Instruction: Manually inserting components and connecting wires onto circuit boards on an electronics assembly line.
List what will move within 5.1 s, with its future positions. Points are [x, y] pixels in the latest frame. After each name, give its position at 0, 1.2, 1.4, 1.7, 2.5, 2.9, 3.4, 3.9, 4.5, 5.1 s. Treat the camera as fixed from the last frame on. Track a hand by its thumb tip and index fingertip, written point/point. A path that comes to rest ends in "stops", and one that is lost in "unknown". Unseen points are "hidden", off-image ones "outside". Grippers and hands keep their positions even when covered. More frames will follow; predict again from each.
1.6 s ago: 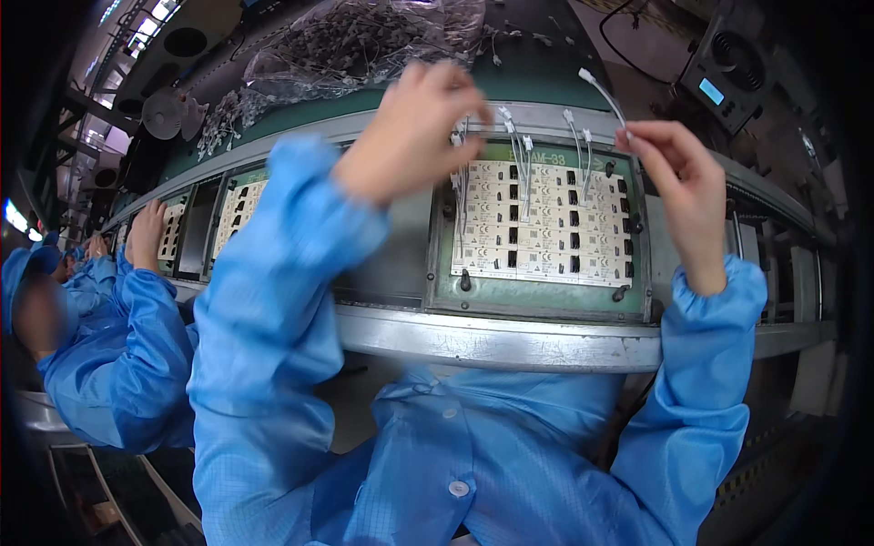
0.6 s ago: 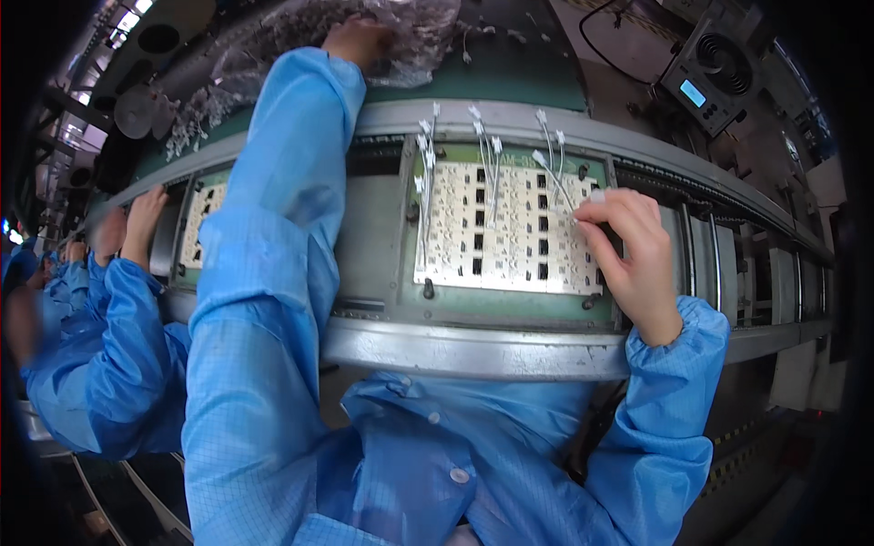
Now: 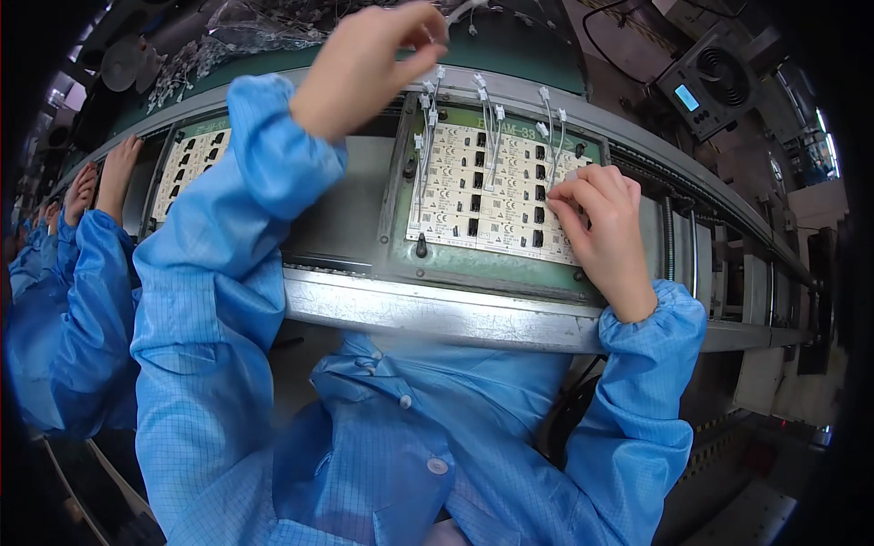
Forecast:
grey wire with white connectors: [460, 12] [513, 167] [513, 147] [507, 155] [504, 164] [510, 160] [506, 170] stops
grey wire with white connectors: hidden hidden hidden hidden [588, 91] [582, 89] hidden hidden [577, 165] [554, 184]
left hand: [438, 52]/[439, 33] [472, 215]/[482, 207] [468, 188]/[490, 169] [469, 206]/[481, 194] [474, 201]/[477, 188] [485, 185]/[478, 171] [479, 207]/[482, 195] [473, 229]/[482, 215] [478, 8]/outside outside
right hand: [556, 204]/[559, 197] [572, 41]/[571, 32] [572, 25]/[575, 19] [589, 19]/[591, 14] [629, 90]/[634, 87] [634, 89]/[640, 87] [641, 94]/[648, 93] [643, 117]/[643, 108] [607, 205]/[609, 190] [562, 229]/[567, 224]

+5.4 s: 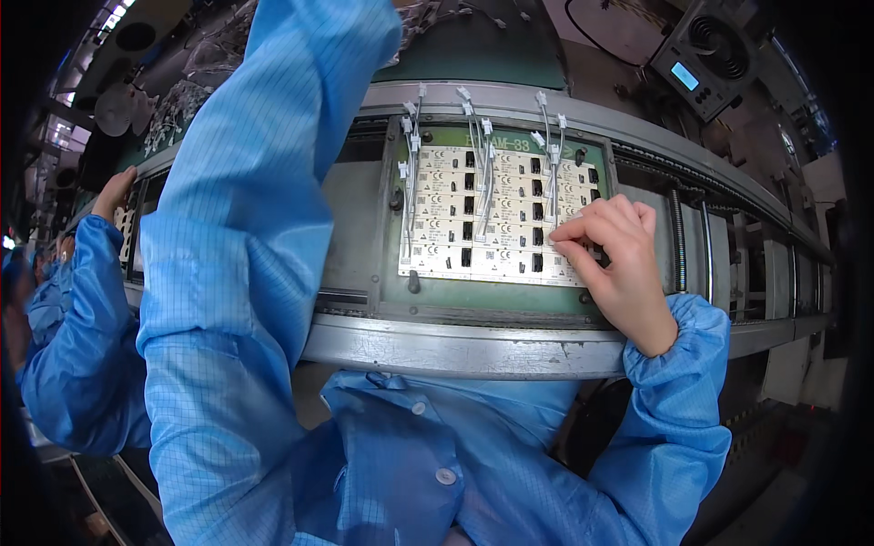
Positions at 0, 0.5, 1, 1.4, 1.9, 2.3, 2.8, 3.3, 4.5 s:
grey wire with white connectors: hidden [485, 181] [456, 151] [460, 179] [461, 192] [463, 195] [474, 203] [494, 205] [504, 200]
left hand: outside [433, 149]/[441, 137] [418, 163]/[434, 147] [434, 186]/[433, 173] [442, 210]/[440, 203] [440, 212]/[442, 202] [464, 271]/[475, 255] [465, 277]/[481, 251] [485, 233]/[498, 218]
right hand: [565, 246]/[567, 241] [561, 241]/[561, 238] [562, 245]/[563, 240] [567, 242]/[565, 236] [576, 243]/[572, 234] [573, 246]/[566, 234] [548, 132]/[551, 124] [465, 7]/[455, 1] [680, 154]/[675, 120]

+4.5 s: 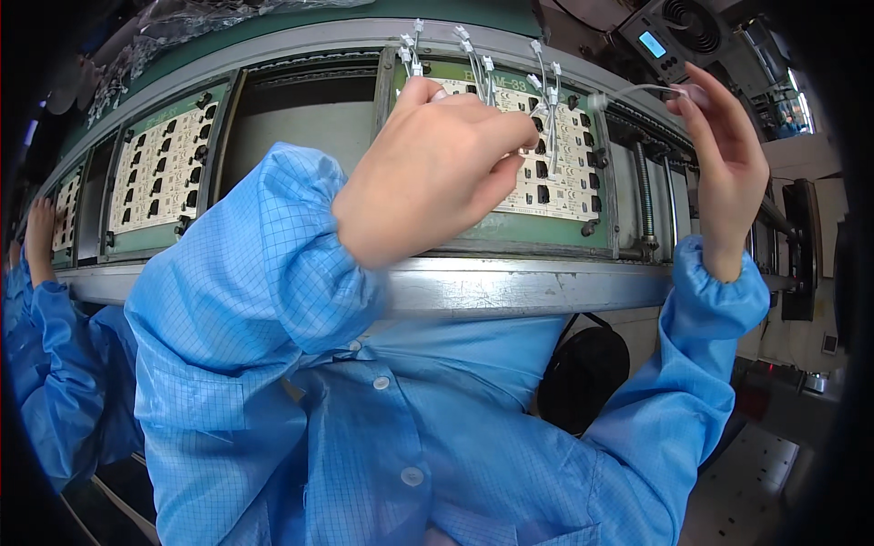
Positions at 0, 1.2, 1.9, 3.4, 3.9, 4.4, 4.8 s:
grey wire with white connectors: [526, 130] hidden [499, 156] [496, 153] hidden hidden hidden
grey wire with white connectors: [642, 89] [565, 152] [555, 166] stops
left hand: [506, 163]/[522, 146] [496, 159]/[517, 145] [473, 195]/[493, 188] [487, 213]/[478, 191] [527, 94]/[519, 72] [530, 99]/[530, 78] [531, 96]/[540, 84]
right hand: [681, 106]/[678, 79] [579, 209]/[577, 196] [588, 88]/[586, 82] [603, 73]/[594, 66] [560, 60]/[536, 26] [568, 67]/[568, 60] [584, 88]/[589, 85]

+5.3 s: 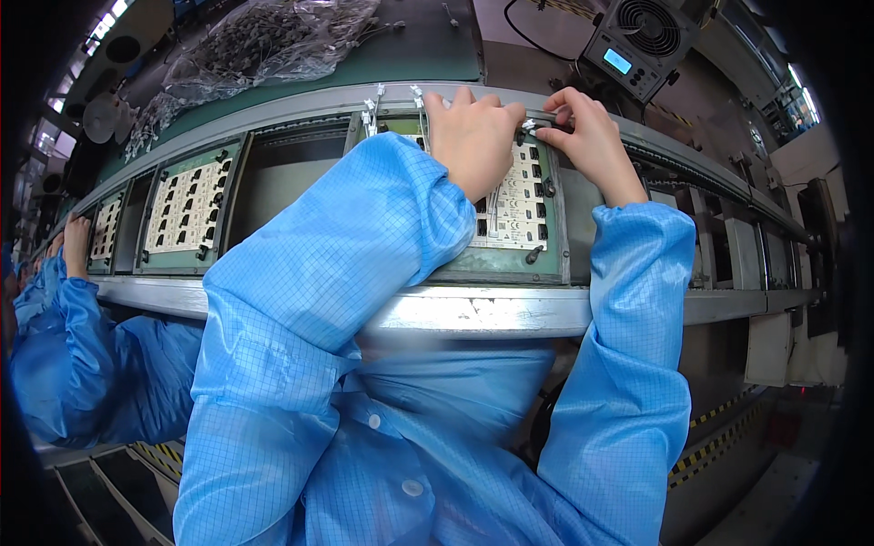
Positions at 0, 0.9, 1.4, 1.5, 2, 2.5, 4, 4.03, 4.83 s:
left hand: [493, 138]/[508, 126] [433, 101]/[428, 92] [441, 97]/[435, 87] [444, 96]/[438, 86] [456, 109]/[463, 101] [463, 118]/[471, 109] [391, 101]/[395, 94] [394, 104]/[400, 96] [392, 119]/[416, 120]
right hand: [543, 133]/[547, 118] [550, 111]/[537, 107] [439, 122]/[451, 123] [439, 127]/[449, 128] [470, 141]/[445, 137] [489, 123]/[509, 114] [460, 118]/[468, 116] [458, 120]/[466, 118] [479, 109]/[486, 108]

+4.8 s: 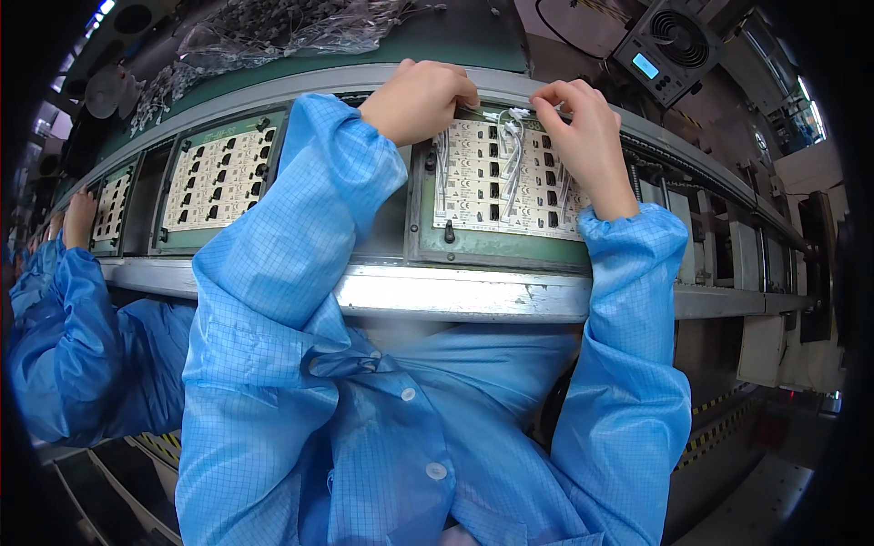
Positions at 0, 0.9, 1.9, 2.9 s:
left hand: [448, 100]/[471, 104] [453, 149]/[452, 136] [450, 188]/[450, 177] [198, 145]/[186, 124]
right hand: [539, 102]/[542, 101] [571, 155]/[532, 149] [604, 183]/[585, 184] [469, 198]/[443, 188]

